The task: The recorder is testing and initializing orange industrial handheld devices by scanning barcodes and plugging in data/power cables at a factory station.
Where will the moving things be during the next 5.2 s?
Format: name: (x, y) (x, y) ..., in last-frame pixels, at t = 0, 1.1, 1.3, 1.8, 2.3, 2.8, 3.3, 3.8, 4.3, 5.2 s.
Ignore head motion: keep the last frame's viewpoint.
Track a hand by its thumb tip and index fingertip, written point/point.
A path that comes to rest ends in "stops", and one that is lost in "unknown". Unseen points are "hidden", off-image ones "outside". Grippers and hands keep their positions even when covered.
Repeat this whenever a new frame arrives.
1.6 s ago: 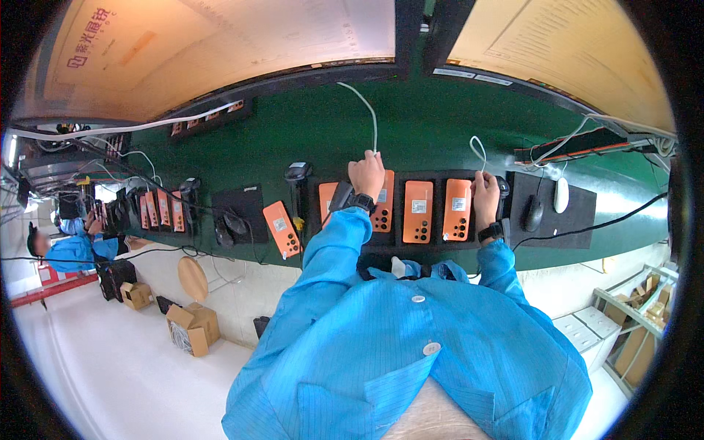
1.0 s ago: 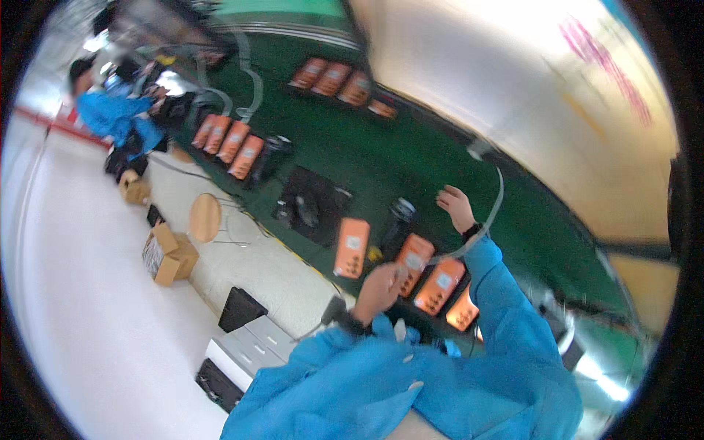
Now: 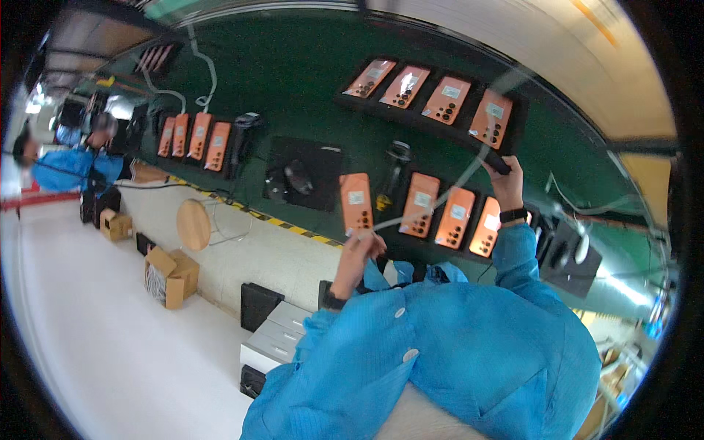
black tray of orange phones: (431, 101) (468, 218) stops
orange phone: (491, 119) (511, 235) (511, 235) (511, 235) (511, 235) (507, 234) (518, 243) (520, 246) (523, 226) (523, 226)
orange phone: (370, 78) (417, 202) stops
white data cable: (468, 176) (451, 101) (468, 120) (468, 120) (468, 120) (468, 120) (468, 120) (468, 120) (468, 120) (443, 129)
white data cable: (572, 206) (572, 206) (572, 206) (572, 206) (572, 206) (569, 211) (594, 252) (590, 243) (573, 199) (573, 199)
black barcode scanner: (547, 233) (547, 233) (538, 229) (539, 263) (538, 250) (548, 230) stops
left hand: (369, 235)/(378, 243) (371, 219)/(374, 226) (465, 235)/(456, 228) (512, 229)/(517, 195) (512, 225)/(518, 195) (507, 237)/(496, 226) (521, 242)/(521, 234) (526, 247)/(524, 239) (446, 226)/(447, 223) (395, 168)/(388, 163)
right hand: (504, 157)/(500, 151) (528, 255)/(536, 249) (523, 236)/(529, 235) (522, 271)/(521, 271) (525, 255)/(523, 258) (530, 218)/(537, 209) (546, 226)/(546, 225) (535, 236)/(536, 234) (491, 201)/(493, 189) (425, 199)/(443, 170)

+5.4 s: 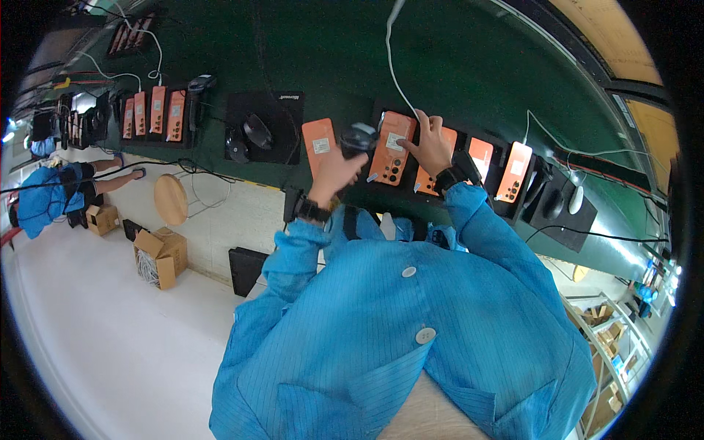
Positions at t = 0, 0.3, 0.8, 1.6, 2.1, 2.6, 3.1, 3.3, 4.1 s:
orange phone: (392, 147) (392, 147) (392, 147) (392, 147) (398, 140) (399, 144) (401, 163) (404, 168) (401, 171)
white data cable: (389, 49) (378, 43) outside (452, 5) outside (481, 6) outside (469, 7) (482, 42)
black barcode scanner: (356, 143) (382, 162) (387, 158) (356, 100) (351, 105) stops
left hand: (365, 158)/(359, 158) (391, 174)/(381, 183) (394, 171)/(382, 183) (368, 110)/(349, 101) (393, 153)/(382, 124) (394, 157)/(388, 125) (423, 136)/(420, 129) (420, 151)/(413, 140) (415, 165)/(403, 146)
right hand: (402, 142)/(419, 110) (402, 141)/(417, 110) (407, 138)/(413, 114) (427, 158)/(428, 160) (401, 140)/(404, 136) (412, 128)/(408, 133) (432, 137)/(428, 138) (426, 129)/(424, 131) (407, 146)/(409, 141)

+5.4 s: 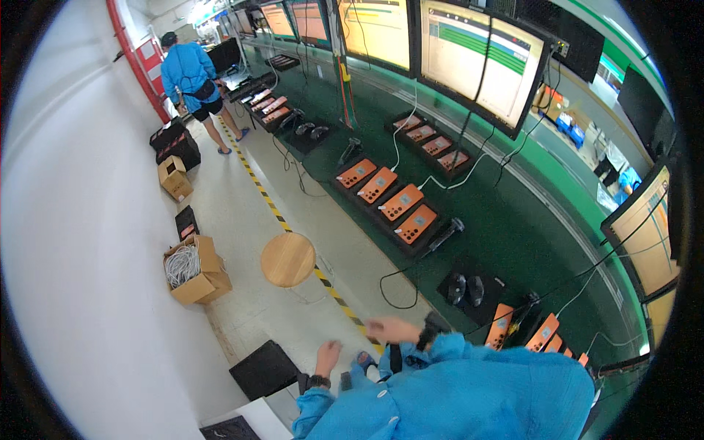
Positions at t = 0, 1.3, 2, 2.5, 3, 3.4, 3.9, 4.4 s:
white data cable: (453, 185) (459, 171) (486, 184) stops
white data cable: (398, 130) (398, 130) (413, 143) (415, 136) (408, 130) stops
orange phone: (377, 185) (377, 185) (377, 185) (376, 180) (376, 169) (377, 161) (380, 154) (378, 140)
black tray of orange phones: (431, 144) (431, 144) (431, 144) (431, 144) (431, 144) (460, 178) (450, 167) (429, 175)
orange phone: (453, 161) (453, 161) (453, 161) (453, 161) (453, 161) (466, 173) (481, 188) (477, 164)
orange phone: (407, 123) (407, 123) (407, 123) (407, 123) (407, 123) (415, 132) (425, 144) (399, 169)
left hand: (338, 344)/(337, 344) (345, 195)/(347, 199) (356, 188)/(357, 191) (374, 194)/(379, 189) (377, 194)/(380, 193) (379, 192)/(384, 191) (385, 190)/(389, 184) (387, 183)/(392, 177)
right hand: (367, 333)/(368, 326) (424, 187)/(424, 193) (392, 188)/(397, 193) (387, 185)/(389, 191) (445, 192)/(447, 191) (462, 196)/(462, 196) (471, 205)/(468, 205) (473, 223)/(472, 226)

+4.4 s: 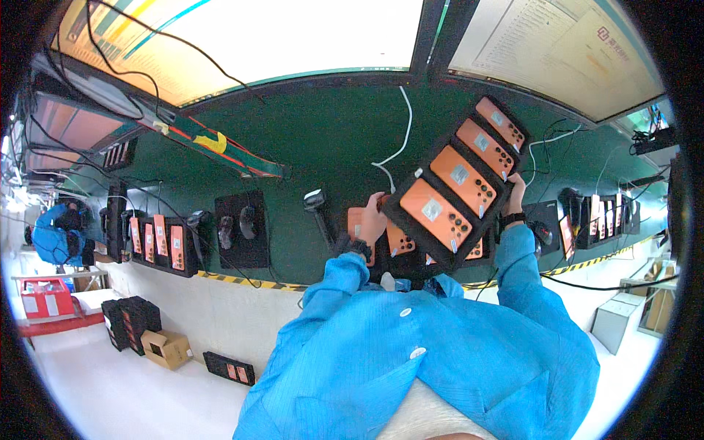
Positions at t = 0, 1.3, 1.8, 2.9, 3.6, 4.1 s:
white data cable: (404, 143) (404, 143) (415, 144) (408, 140) (408, 146) (428, 150)
black tray of orange phones: (462, 181) (436, 264) (430, 239) stops
orange phone: (500, 123) (493, 258) (487, 232) stops
orange phone: (436, 214) (382, 269) (376, 242) stops
left hand: (390, 206)/(385, 192) (356, 265)/(349, 254) (355, 252)/(340, 244) stops
right hand: (510, 177)/(512, 182) (474, 283)/(467, 287) (408, 196)/(417, 195) (398, 191)/(401, 189) (395, 198)/(398, 197) (388, 179)/(388, 179)

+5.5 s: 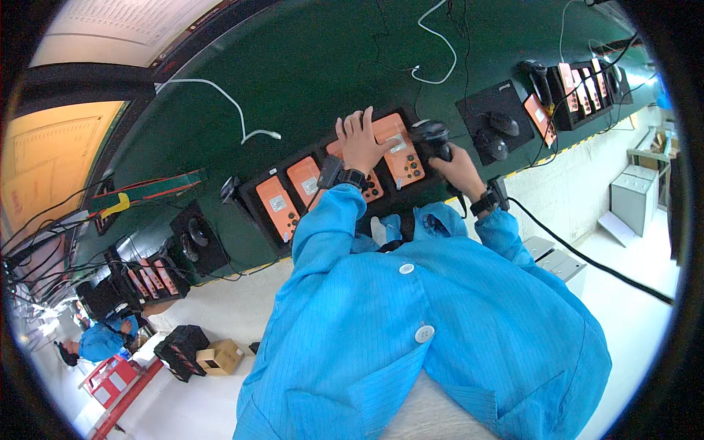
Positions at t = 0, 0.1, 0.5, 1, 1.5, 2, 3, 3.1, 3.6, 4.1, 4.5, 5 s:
white data cable: (445, 42) (445, 42) (445, 42) (445, 42) (415, 46) (427, 61) (437, 63) (437, 66) (425, 44) stops
orange phone: (398, 150) (398, 150) (398, 150) (398, 150) (401, 149) (412, 160) (414, 161) (414, 163) (403, 141) (399, 137) stops
black barcode scanner: (433, 140) (426, 144) (422, 146) (436, 106) (434, 115) stops
black barcode scanner: (233, 195) (233, 195) (233, 195) (233, 195) (233, 195) (233, 195) (233, 195) (233, 195) (233, 195) (232, 192) (238, 204) (273, 224)
left hand: (398, 141)/(368, 108) (399, 141)/(368, 107) (395, 140)/(368, 108) (400, 157)/(376, 148) (404, 143)/(389, 125) (414, 143)/(408, 133) (418, 151)/(412, 140) (418, 151)/(411, 139) (400, 117)/(389, 105) (248, 193)/(231, 199) (253, 205)/(252, 205) (288, 233)/(290, 234)
right hand: (434, 160)/(438, 154) (430, 168)/(434, 166) (426, 168)/(430, 167) (434, 86)/(441, 79) (437, 101)/(429, 106) (419, 135)/(413, 122) (418, 132)/(413, 126) (419, 133)/(414, 128) (438, 163)/(437, 148) (308, 199)/(303, 170) (292, 193)/(275, 163) (289, 193)/(275, 162)

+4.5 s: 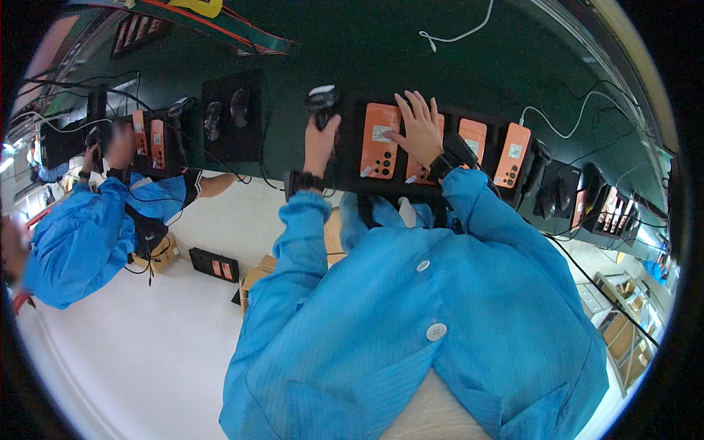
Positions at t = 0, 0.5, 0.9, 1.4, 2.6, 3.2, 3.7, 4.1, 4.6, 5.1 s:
white data cable: (468, 34) (468, 34) (468, 34) (468, 34) (477, 80) (480, 82) (499, 96) (462, 73) (414, 28) (414, 28)
black barcode scanner: (322, 107) (368, 154) (347, 141) (330, 142) (327, 113) (327, 113) (327, 113) (327, 113) hidden hidden
left hand: (338, 118)/(330, 116) (376, 171)/(368, 172) (360, 158)/(354, 162) (342, 158)/(326, 153) (390, 141)/(367, 124) (388, 140)/(382, 125) (386, 145)/(382, 131) (380, 136)/(378, 124) (460, 193)/(458, 187) (604, 390)/(605, 390)
right hand: (390, 133)/(399, 96) (389, 131)/(400, 95) (394, 132)/(401, 96) (394, 137)/(402, 97) (421, 90)/(418, 84) (400, 121)/(393, 107) (393, 128)/(395, 125) (385, 126)/(388, 119) (465, 242)/(459, 231) (559, 279)/(557, 271)

